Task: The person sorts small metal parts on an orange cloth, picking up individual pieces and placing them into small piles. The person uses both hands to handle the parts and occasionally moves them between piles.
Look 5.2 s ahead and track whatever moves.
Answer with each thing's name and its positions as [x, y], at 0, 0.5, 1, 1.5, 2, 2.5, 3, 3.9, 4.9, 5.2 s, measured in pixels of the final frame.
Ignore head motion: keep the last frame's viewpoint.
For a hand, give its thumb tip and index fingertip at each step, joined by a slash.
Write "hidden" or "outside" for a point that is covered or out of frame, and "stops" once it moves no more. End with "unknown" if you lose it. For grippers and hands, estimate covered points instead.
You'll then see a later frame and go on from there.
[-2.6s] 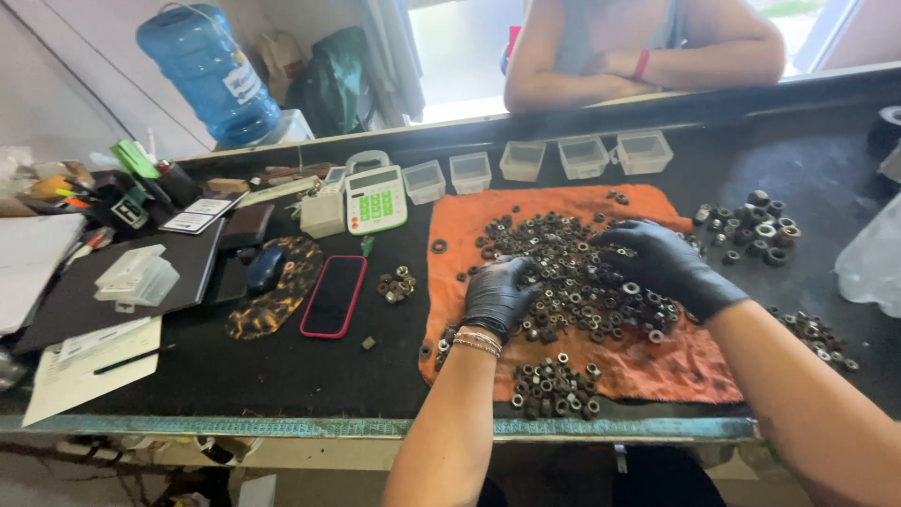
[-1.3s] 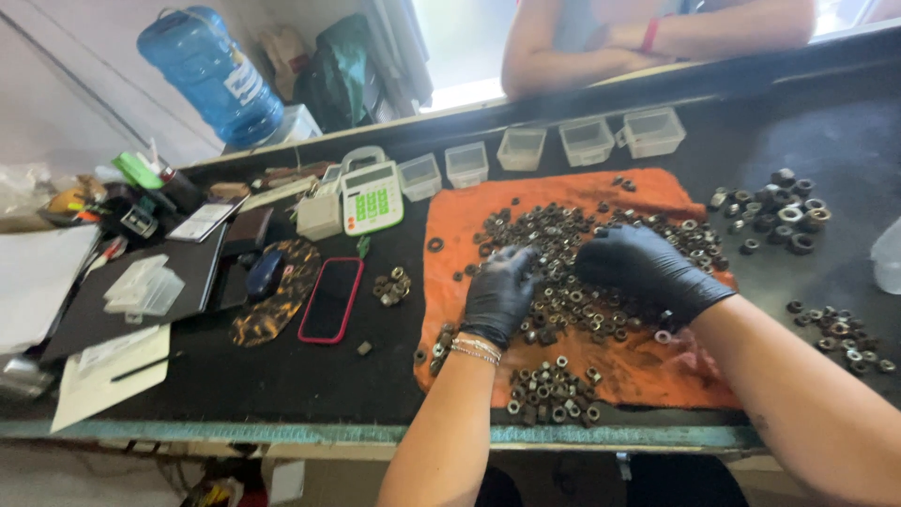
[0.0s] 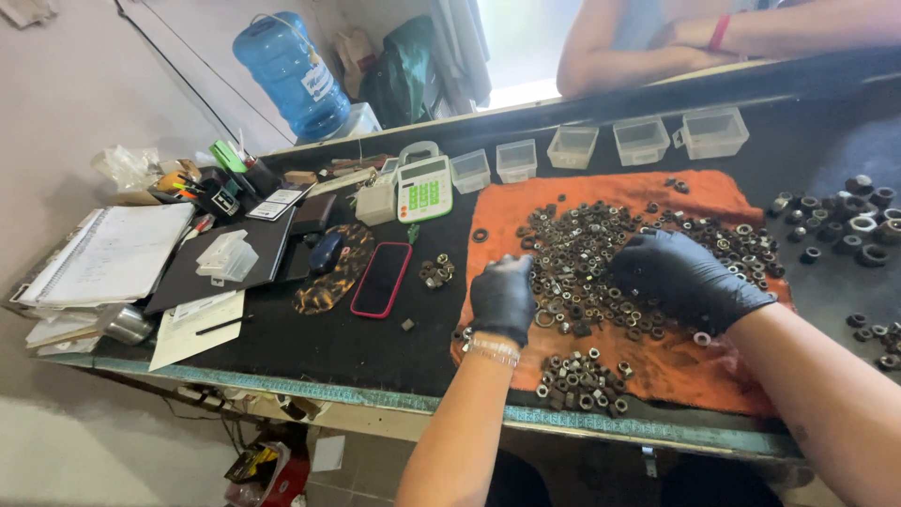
small metal nut: hidden hidden hidden hidden [635, 220] [615, 229] [617, 227] [627, 231] [619, 228] [629, 242]
left hand: [524, 276]/[530, 262] [556, 262]/[552, 239] [580, 252]/[580, 233] [582, 249]/[575, 243] [566, 236]/[578, 217] [608, 234]/[608, 212] [618, 238]/[611, 211] [624, 236]/[616, 212] [622, 236]/[610, 209] [625, 260]/[625, 241]
right hand: [616, 283]/[613, 273] [611, 277]/[610, 269] [658, 210]/[654, 194] [681, 195]/[688, 173] [640, 226]/[637, 205] [629, 242]/[627, 220] [623, 237]/[621, 218] [621, 246]/[627, 227] [625, 241]/[632, 227] [621, 263]/[623, 245]

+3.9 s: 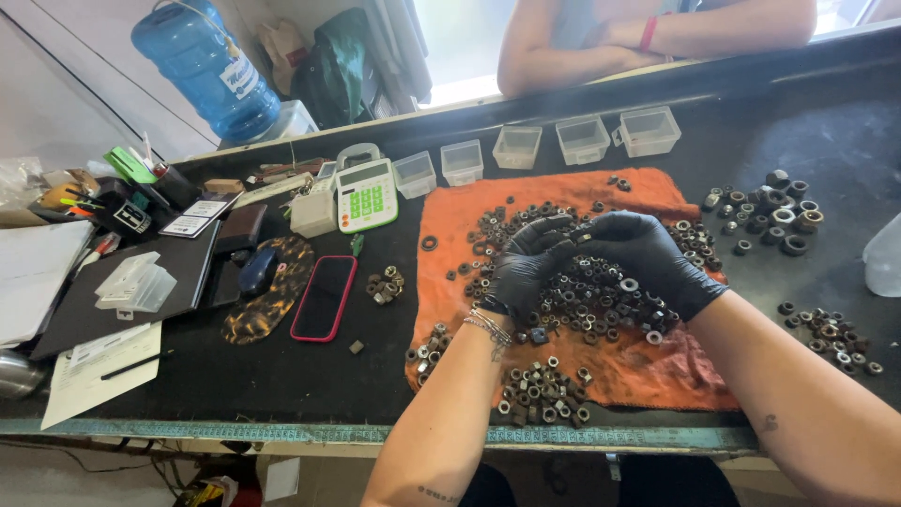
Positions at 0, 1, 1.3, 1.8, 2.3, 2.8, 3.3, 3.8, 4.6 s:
small metal nut: [580, 237] [572, 233] [584, 249] [580, 376] hidden hidden hidden hidden hidden
small steel hex nut: hidden hidden hidden [570, 270] [577, 258] [577, 244] [416, 347] [419, 354] hidden
left hand: [579, 243]/[569, 218] [577, 243]/[563, 215] [582, 268]/[580, 248] [565, 388]/[598, 368] [571, 277]/[573, 251] [571, 257]/[573, 242] [420, 352]/[417, 333] [420, 371]/[418, 344] [459, 322]/[459, 296]
right hand: [575, 252]/[580, 231] [578, 245]/[584, 231] [575, 268]/[576, 249] [573, 280]/[572, 264] [577, 271]/[573, 241] [584, 273]/[566, 230] [568, 273]/[558, 256] [573, 275]/[565, 260] [581, 260]/[580, 227]

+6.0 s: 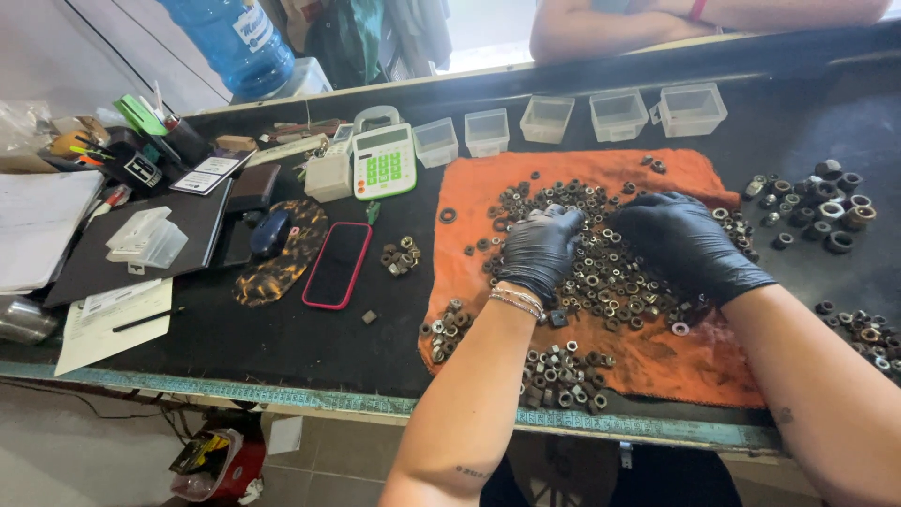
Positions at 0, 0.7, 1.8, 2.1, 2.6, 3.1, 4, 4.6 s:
left hand: [574, 238]/[578, 229] [584, 245]/[588, 219] [594, 214]/[587, 207] [582, 206]/[578, 199] [584, 217]/[580, 214] [569, 207]/[565, 208] stops
right hand: [623, 239]/[613, 226] [611, 248]/[610, 232] [610, 236]/[603, 214] [611, 238]/[613, 220] [613, 239]/[616, 221] [625, 244]/[654, 195] [578, 280]/[582, 225] [602, 251]/[609, 206]

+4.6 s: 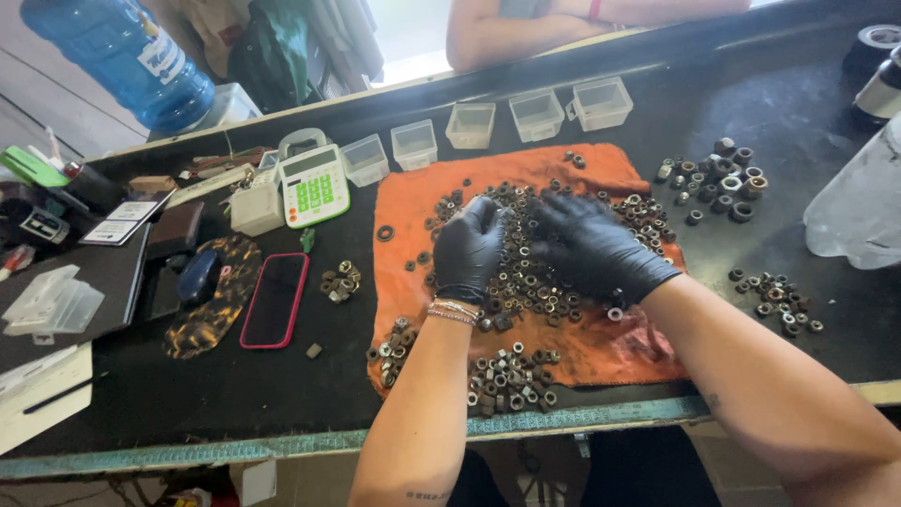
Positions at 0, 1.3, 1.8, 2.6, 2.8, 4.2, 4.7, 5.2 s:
right hand: [538, 247]/[538, 202] [670, 189]/[675, 190] [663, 202]/[669, 188] [663, 204]/[657, 193] [666, 185]/[669, 195] [678, 216]/[679, 214] [644, 189]/[657, 191] [635, 171]/[639, 167]

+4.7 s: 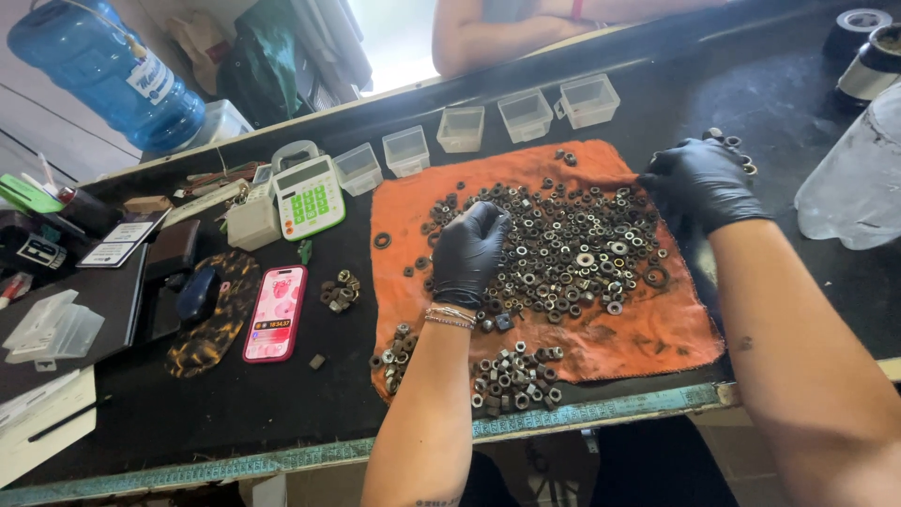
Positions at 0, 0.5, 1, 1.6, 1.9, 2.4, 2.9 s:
left hand: [504, 219]/[499, 227] [502, 219]/[502, 220] [505, 221]/[504, 221] [518, 246]/[520, 241] [500, 243]/[503, 240] [505, 249]/[511, 237] [514, 245]/[522, 239]
right hand: [636, 182]/[649, 183] [626, 165]/[630, 161] [612, 152]/[614, 152] [621, 145]/[627, 146] [594, 166]/[604, 161] [589, 230]/[585, 221] [625, 259]/[599, 258]

